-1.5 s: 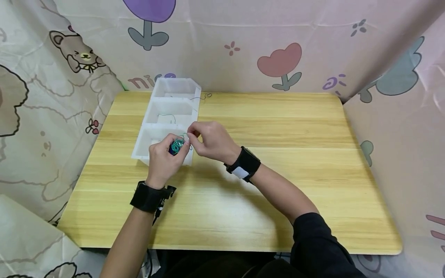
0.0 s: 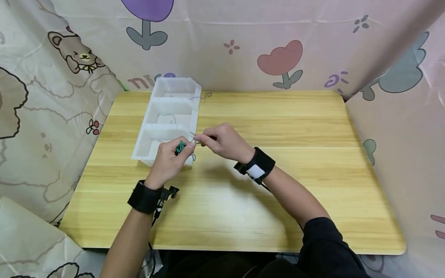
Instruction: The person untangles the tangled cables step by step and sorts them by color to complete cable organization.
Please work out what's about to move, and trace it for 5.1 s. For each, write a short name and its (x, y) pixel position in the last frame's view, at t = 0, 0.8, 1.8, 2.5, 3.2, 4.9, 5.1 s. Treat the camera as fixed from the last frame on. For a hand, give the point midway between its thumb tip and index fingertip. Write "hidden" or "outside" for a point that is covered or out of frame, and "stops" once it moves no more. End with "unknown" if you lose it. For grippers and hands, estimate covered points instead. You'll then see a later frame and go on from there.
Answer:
tangled bundle of colored wires: (181, 148) hidden (177, 153) (170, 150) (169, 146) (178, 149) (180, 150)
thin green wire: (194, 136) (189, 130) (181, 100) (159, 118) stops
left hand: (193, 149) (200, 153) (190, 152) (184, 148) (182, 141) (190, 150) (192, 150)
right hand: (202, 143) (192, 138) (192, 103) (161, 94) (167, 113) (214, 121) (206, 116)

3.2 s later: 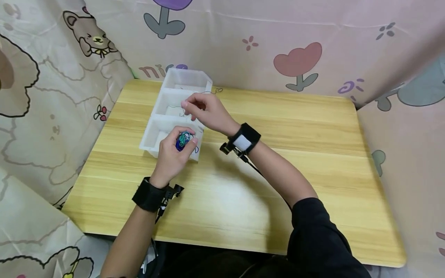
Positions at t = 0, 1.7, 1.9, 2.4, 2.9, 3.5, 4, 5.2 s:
tangled bundle of colored wires: (184, 141) (192, 144) (194, 146) (198, 146) (198, 146) (192, 148) (160, 145) (164, 144)
thin green wire: hidden (221, 127) (220, 135) (219, 138) (218, 142) (218, 145) hidden (191, 108)
left hand: (197, 137) (204, 146) (207, 146) (210, 143) (209, 150) (203, 152) (163, 146) (177, 144)
right hand: (184, 107) (231, 119) (224, 113) (204, 136) (217, 132) (234, 143) unknown

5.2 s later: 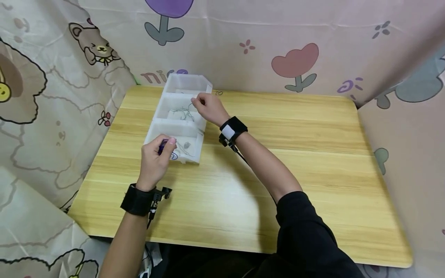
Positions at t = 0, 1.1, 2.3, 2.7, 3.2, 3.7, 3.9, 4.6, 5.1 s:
tangled bundle of colored wires: (164, 145) (175, 144) (144, 139) (156, 143) (161, 144) (162, 142) (163, 142) (172, 138) (172, 134)
thin green wire: (190, 110) (198, 117) stops
thin blue wire: hidden hidden (245, 109) (244, 101) (214, 84) (198, 86) (199, 86) (204, 92) (208, 96)
left hand: (176, 145) (189, 137) (160, 130) (169, 140) (175, 140) (176, 138) (177, 137) (174, 138) (170, 140)
right hand: (197, 102) (178, 130) (259, 99) (262, 91) (235, 76) (212, 77) (210, 79) (197, 83) (163, 139)

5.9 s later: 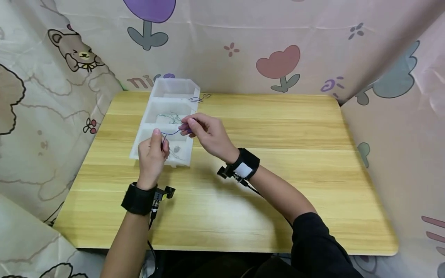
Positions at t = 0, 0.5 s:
tangled bundle of colored wires: (163, 137) (153, 145)
left hand: (161, 142) (150, 147)
right hand: (184, 123) (146, 145)

